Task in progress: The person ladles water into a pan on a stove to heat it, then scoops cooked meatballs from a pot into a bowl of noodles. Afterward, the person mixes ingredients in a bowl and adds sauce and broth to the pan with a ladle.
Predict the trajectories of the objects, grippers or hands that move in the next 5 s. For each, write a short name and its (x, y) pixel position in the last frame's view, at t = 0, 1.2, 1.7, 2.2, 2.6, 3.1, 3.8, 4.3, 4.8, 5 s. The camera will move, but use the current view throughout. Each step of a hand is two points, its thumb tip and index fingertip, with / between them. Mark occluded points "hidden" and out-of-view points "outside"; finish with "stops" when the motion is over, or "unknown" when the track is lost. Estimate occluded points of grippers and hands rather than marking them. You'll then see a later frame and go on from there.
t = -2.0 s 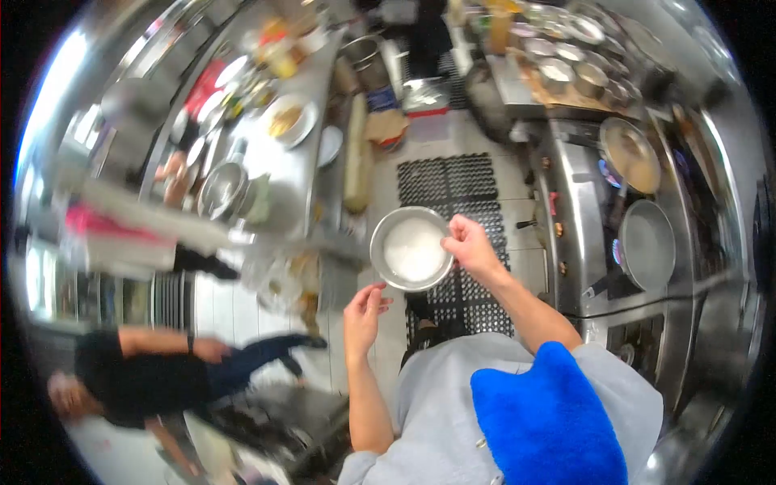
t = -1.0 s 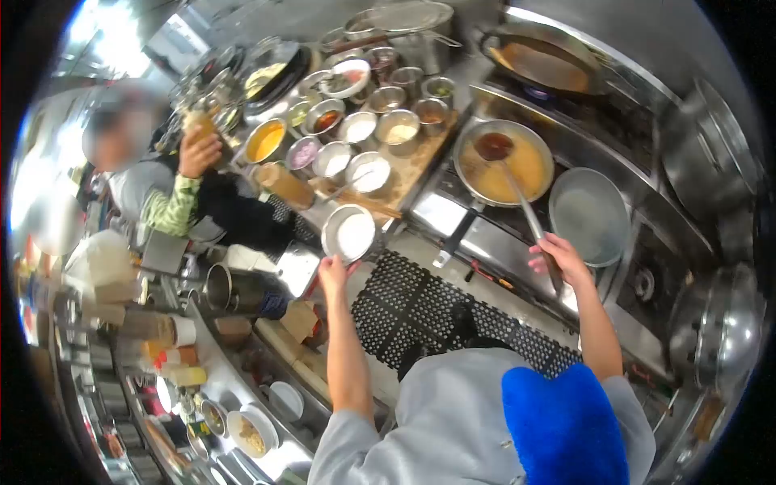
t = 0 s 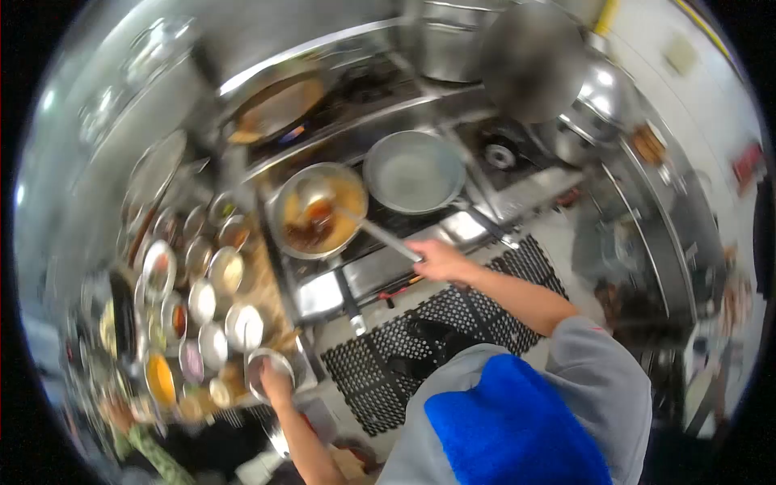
long steel ladle: (367, 227) (353, 230) (358, 213) (350, 249) (346, 241) stops
steel bowl for meat and vegetables: outside outside outside outside outside outside outside outside (606, 423) (601, 385)
left hand: (279, 374)/(272, 360) (279, 369)/(272, 355) (276, 378)/(267, 374) (493, 465)/(488, 468) (566, 390)/(567, 388) (584, 372)/(585, 365) (586, 387)/(586, 381) (612, 389)/(610, 386) (681, 284)/(680, 284) (688, 233)/(687, 232)
right hand: (415, 264)/(404, 247) (406, 274)/(398, 250) (383, 254)/(384, 252) (341, 278)/(330, 265) outside outside outside outside (582, 429)/(580, 427) (578, 394)/(576, 389)

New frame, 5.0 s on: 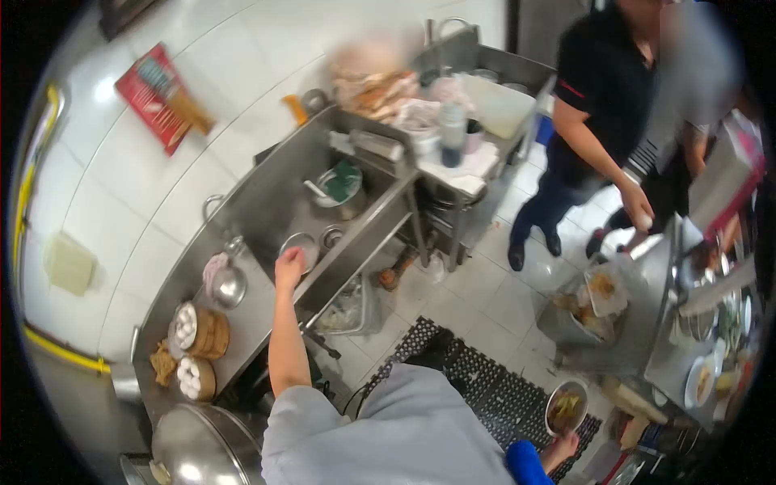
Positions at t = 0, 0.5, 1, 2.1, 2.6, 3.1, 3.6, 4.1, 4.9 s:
steel bowl for meat and vegetables: (565, 409) (555, 375) (539, 392) (546, 407) (543, 412) (526, 447) (567, 460) outside outside
left hand: (301, 252)/(299, 250) (235, 228)/(226, 231) (366, 211)/(357, 199) (409, 239)/(407, 225) (367, 245)/(377, 236) (412, 321)/(407, 321) (461, 329)/(453, 332) (497, 338)/(492, 338) (540, 395)/(539, 391)
right hand: (573, 427)/(569, 434) (559, 401)/(559, 407) (538, 419)/(539, 424) (536, 432)/(536, 438) (534, 439)/(532, 443) (513, 469)/(511, 473) (554, 483)/outside outside outside

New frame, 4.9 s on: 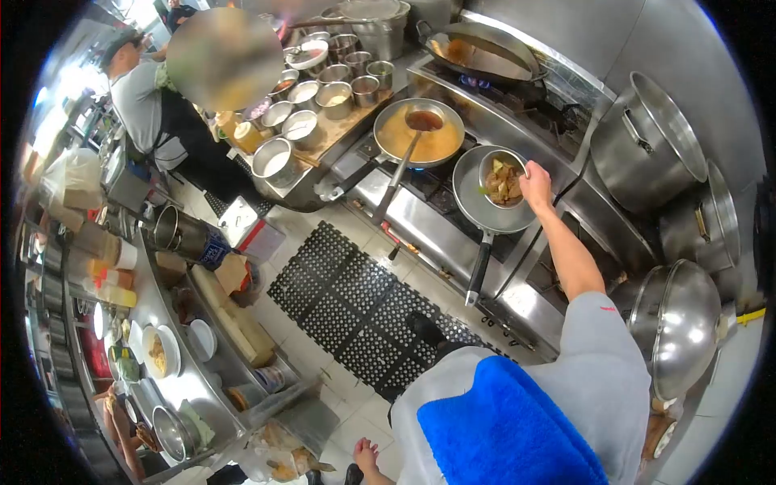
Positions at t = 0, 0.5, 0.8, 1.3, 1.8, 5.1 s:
steel bowl for meat and vegetables: (503, 178) (500, 169) (520, 165) (421, 200) outside hidden
left hand: (365, 441)/(365, 440) (374, 446)/(373, 445) (393, 460)/(391, 458) outside outside outside
right hand: (526, 175)/(530, 173) (520, 167)/(514, 164) (538, 166)/(538, 161) (452, 218)/(448, 214) outside (395, 441)/(396, 436)

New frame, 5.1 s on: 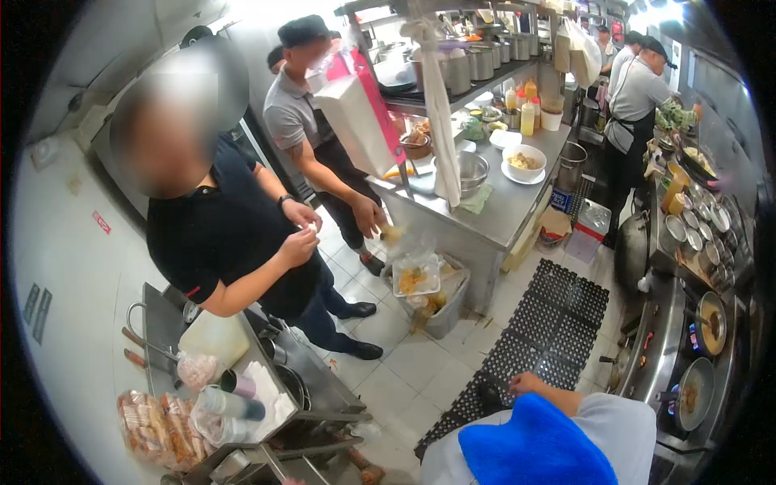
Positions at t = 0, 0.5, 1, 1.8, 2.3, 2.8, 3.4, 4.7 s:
long steel ladle: (700, 319) (700, 319) (700, 319) (700, 319) (707, 333) (710, 336) stops
left hand: (288, 482)/(288, 479) (443, 420)/(442, 421) (466, 309)/(467, 310) (517, 364)/(512, 368) (667, 242)/(665, 241) (670, 244)/(678, 238) stops
right hand: (511, 387)/(513, 387) (568, 363)/(567, 367) (564, 400)/(565, 401) (698, 312)/(689, 311) (704, 331)/(702, 332) (701, 335)/(704, 335) (704, 346)/(708, 347) (704, 344)/(707, 344)

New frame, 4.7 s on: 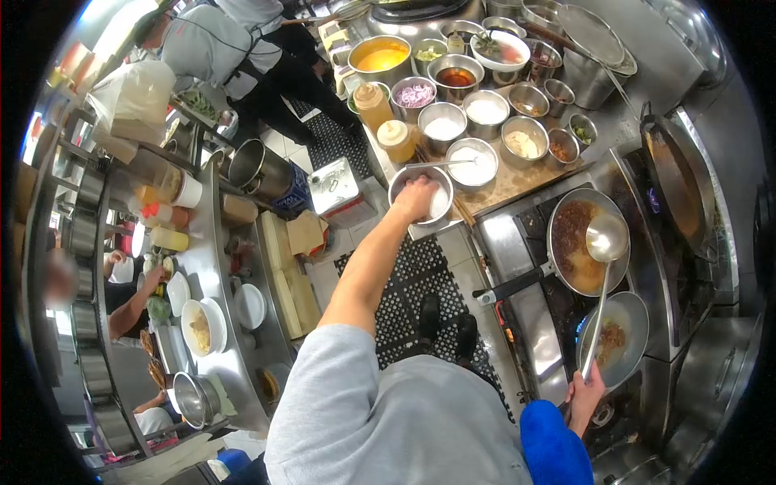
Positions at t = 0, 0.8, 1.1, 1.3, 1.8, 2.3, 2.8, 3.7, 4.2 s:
steel bowl of white slurry: (421, 193) (421, 193) (421, 193) (421, 193) (421, 193) (421, 193) (420, 194) (566, 217) (614, 204)
long steel ladle: (600, 309) (599, 306) (591, 310) (595, 306) (599, 307) (599, 301) (598, 328) (634, 326) (622, 348)
left hand: (424, 209)/(433, 187) (436, 213)/(440, 193) (434, 196)/(434, 197) (431, 198)/(429, 199) (427, 195)/(427, 197) (435, 199)/(433, 200) (395, 205)/(388, 211) (550, 206)/(530, 211) (610, 180)/(594, 175)
right hand: (578, 373)/(588, 354) (579, 371)/(589, 353) (573, 369)/(582, 352) (575, 372)/(587, 352) (581, 372)/(592, 352) (580, 370)/(593, 351) (579, 379)/(579, 369) (605, 374)/(623, 355) (593, 396)/(594, 386)

